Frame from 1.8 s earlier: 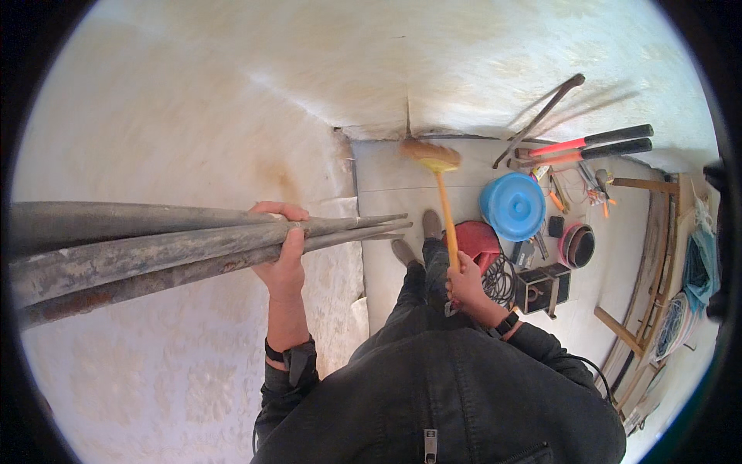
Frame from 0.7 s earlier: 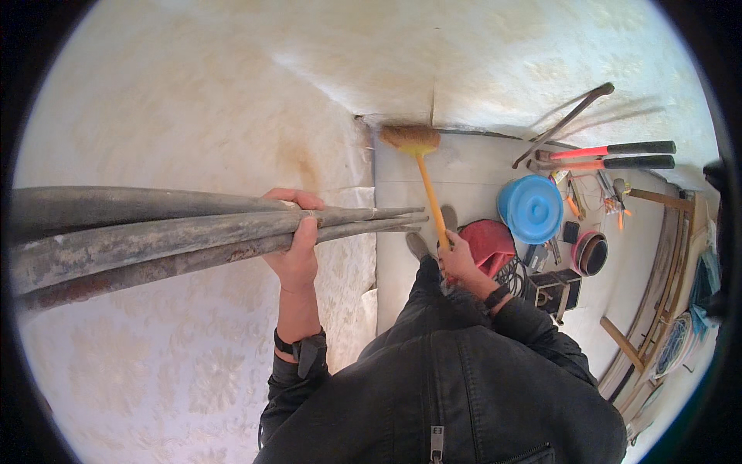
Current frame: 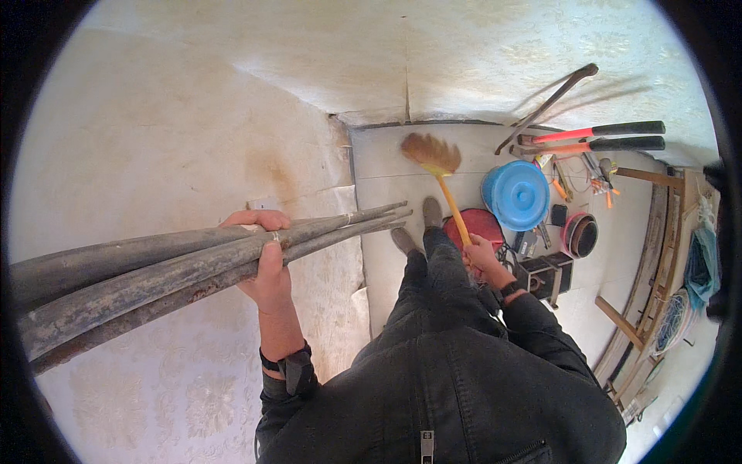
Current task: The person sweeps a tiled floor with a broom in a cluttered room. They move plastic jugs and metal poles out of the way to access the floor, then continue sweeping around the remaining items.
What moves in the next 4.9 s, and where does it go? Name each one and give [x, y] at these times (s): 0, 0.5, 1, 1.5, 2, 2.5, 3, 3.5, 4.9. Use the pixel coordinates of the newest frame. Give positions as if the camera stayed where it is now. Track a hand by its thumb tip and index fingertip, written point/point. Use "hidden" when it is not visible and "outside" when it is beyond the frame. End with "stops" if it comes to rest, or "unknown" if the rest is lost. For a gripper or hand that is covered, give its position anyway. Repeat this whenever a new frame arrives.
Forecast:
yellow-handled broom: [448, 195] [468, 182] [464, 183] [428, 176] [404, 172] [400, 171] [389, 175] [392, 178] [402, 179]
bundle of long metal poles: [238, 255] [237, 251] [257, 244] [238, 253] [243, 250] [245, 248] [244, 249] [242, 249] [254, 263]
left hand: [273, 242]/[254, 215] [268, 243]/[250, 214] [255, 238]/[244, 212] [271, 243]/[250, 212] [276, 239]/[251, 212] [277, 239]/[255, 212] [277, 238]/[252, 209] [278, 238]/[253, 209] [287, 251]/[257, 220]
right hand: [465, 246]/[463, 239] [464, 233]/[465, 221] [442, 224]/[443, 219] [438, 243]/[441, 226] [423, 237]/[423, 222] [414, 227]/[414, 214] [401, 226]/[400, 214] [411, 227]/[409, 221] [434, 226]/[429, 214]

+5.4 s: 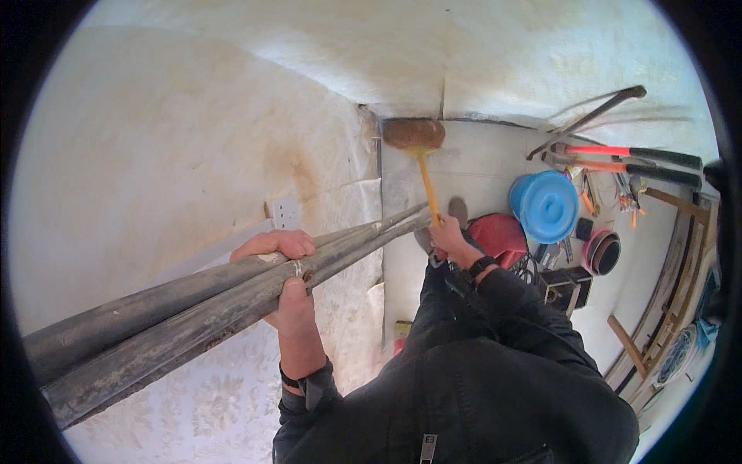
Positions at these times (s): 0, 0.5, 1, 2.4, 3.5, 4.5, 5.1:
yellow-handled broom: [427, 177] [428, 195] [446, 182] [514, 217] [501, 196] [446, 220] [412, 217]
bundle of long metal poles: [262, 288] [268, 287] [274, 293] [235, 286] [181, 25] [268, 96] [268, 96]
left hand: [300, 282]/[268, 241] [303, 288]/[271, 237] [318, 292]/[278, 249] [298, 241]/[272, 167] [272, 21]/[258, 29] [360, 294]/[348, 280] [402, 370]/[399, 370]
right hand: [436, 230]/[434, 216] [457, 244]/[456, 236] [487, 241]/[483, 230] [523, 270]/[521, 260] [490, 167]/[489, 176] [465, 261]/[462, 258] [458, 248]/[454, 237]

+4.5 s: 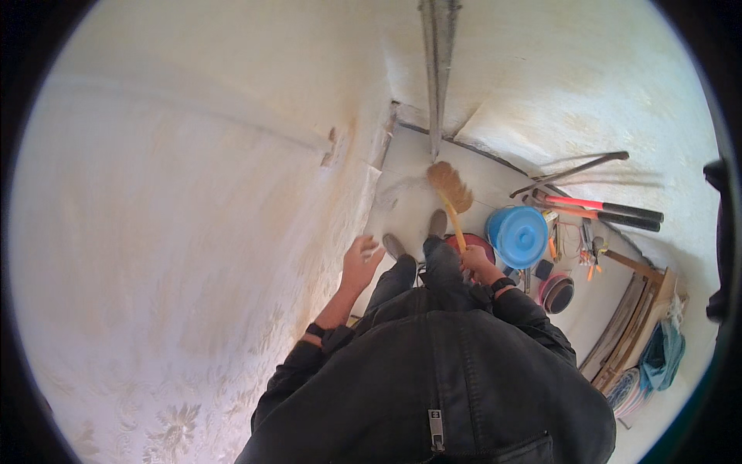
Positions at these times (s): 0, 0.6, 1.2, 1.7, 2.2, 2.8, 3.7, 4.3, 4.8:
yellow-handled broom: [453, 217] [433, 202] [424, 199] [413, 237] [405, 258] [418, 295] [410, 305] [397, 280] [411, 333]
left hand: [383, 250]/[372, 236] [380, 351]/[373, 352] [436, 385]/[438, 385] [415, 395]/[414, 395] [408, 417]/[409, 415] [398, 430]/[397, 429] [403, 433]/[402, 431] [407, 437]/[408, 437] [407, 438]/[407, 437]
right hand: [461, 256]/[458, 254] [468, 237]/[464, 229] [469, 231]/[462, 219] [448, 255]/[446, 251] [433, 276]/[432, 273] [460, 326]/[458, 312] [452, 328]/[448, 319] [425, 302]/[424, 299] [449, 353]/[446, 342]

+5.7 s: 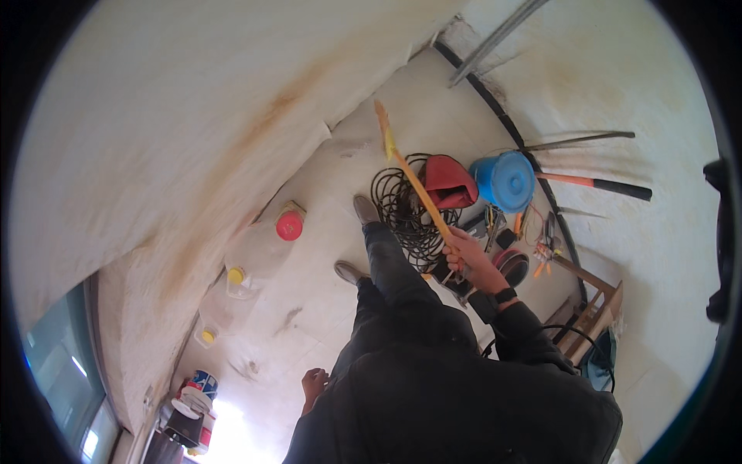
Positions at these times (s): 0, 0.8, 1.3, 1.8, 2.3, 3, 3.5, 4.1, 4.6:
yellow-handled broom: [413, 180] [399, 171] [355, 217] [362, 272] [362, 222] [357, 246] [363, 247] [366, 285] [353, 323]
left hand: [324, 371]/[322, 371] [333, 373]/[330, 372] [336, 397]/[334, 396] [350, 401]/[349, 399] [377, 405]/[375, 403] [380, 408]/[379, 406] [386, 408]/[385, 406] [387, 410]/[386, 408] [389, 416]/[388, 414]
right hand: [450, 236]/[446, 226] [408, 208]/[408, 208] [387, 248]/[386, 245] [415, 283]/[408, 273] [397, 254]/[395, 243] [412, 267]/[406, 252] [415, 265]/[407, 253] [426, 305]/[420, 289] [389, 338]/[386, 329]

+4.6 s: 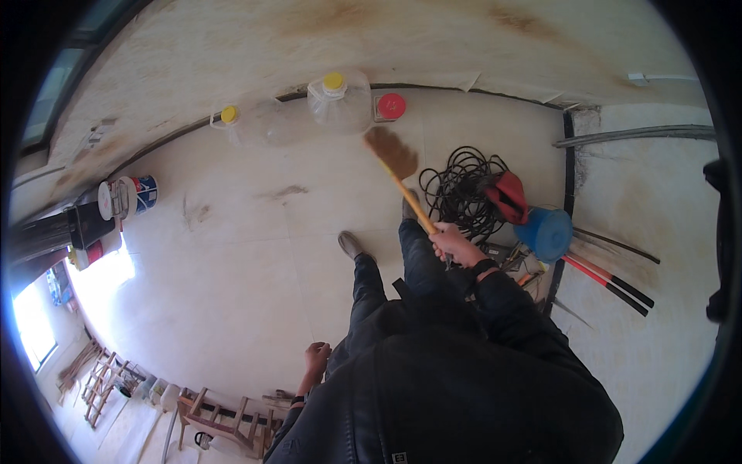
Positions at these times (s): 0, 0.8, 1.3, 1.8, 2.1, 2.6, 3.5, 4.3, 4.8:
yellow-handled broom: [409, 197] [475, 180] [400, 211] [347, 220] [301, 240] [337, 217] [205, 283] [201, 286] [261, 311]
left hand: [328, 345]/[326, 344] [324, 341]/[323, 342] [321, 340]/[320, 339] [310, 362]/[310, 361] [309, 371]/[310, 370] [322, 379]/[322, 378] [290, 394]/[295, 392] [300, 394]/[304, 391] [295, 390]/[300, 388]
right hand: [432, 236]/[429, 230] [481, 215]/[478, 215] [440, 260]/[437, 250] [366, 260]/[365, 255] [329, 266]/[328, 265] [384, 268]/[382, 255] [233, 297]/[233, 289] [226, 299]/[227, 293] [272, 326]/[274, 325]

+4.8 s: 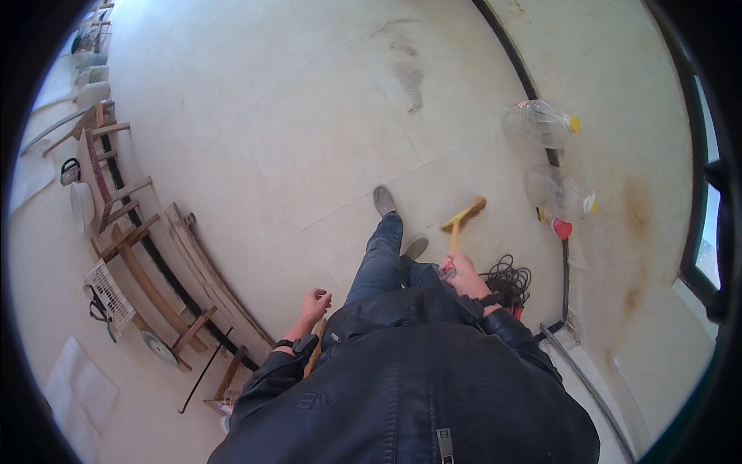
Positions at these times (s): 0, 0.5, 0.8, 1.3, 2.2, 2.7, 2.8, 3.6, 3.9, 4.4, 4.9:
yellow-handled broom: [456, 232] [392, 151] [430, 165] [443, 131] [453, 285] [424, 181] [423, 171] [413, 83] [396, 95] [409, 99] [342, 173]
left hand: [329, 294]/[327, 294] [332, 296]/[330, 295] [348, 297]/[347, 296] [417, 317]/[420, 318] [522, 313]/[523, 311] [510, 313]/[513, 311] [509, 315]/[513, 314] [518, 275]/[517, 276] [522, 265]/[520, 266] [507, 271]/[505, 272] [447, 293]/[451, 291]
right hand: [445, 252]/[446, 252] [410, 193]/[414, 196] [446, 198]/[449, 198] [466, 151]/[470, 156] [473, 246]/[476, 238] [467, 164]/[461, 162] [469, 166]/[463, 165] [457, 70]/[452, 69] [465, 91]/[449, 82] [453, 72]/[448, 72] [393, 149]/[389, 147]

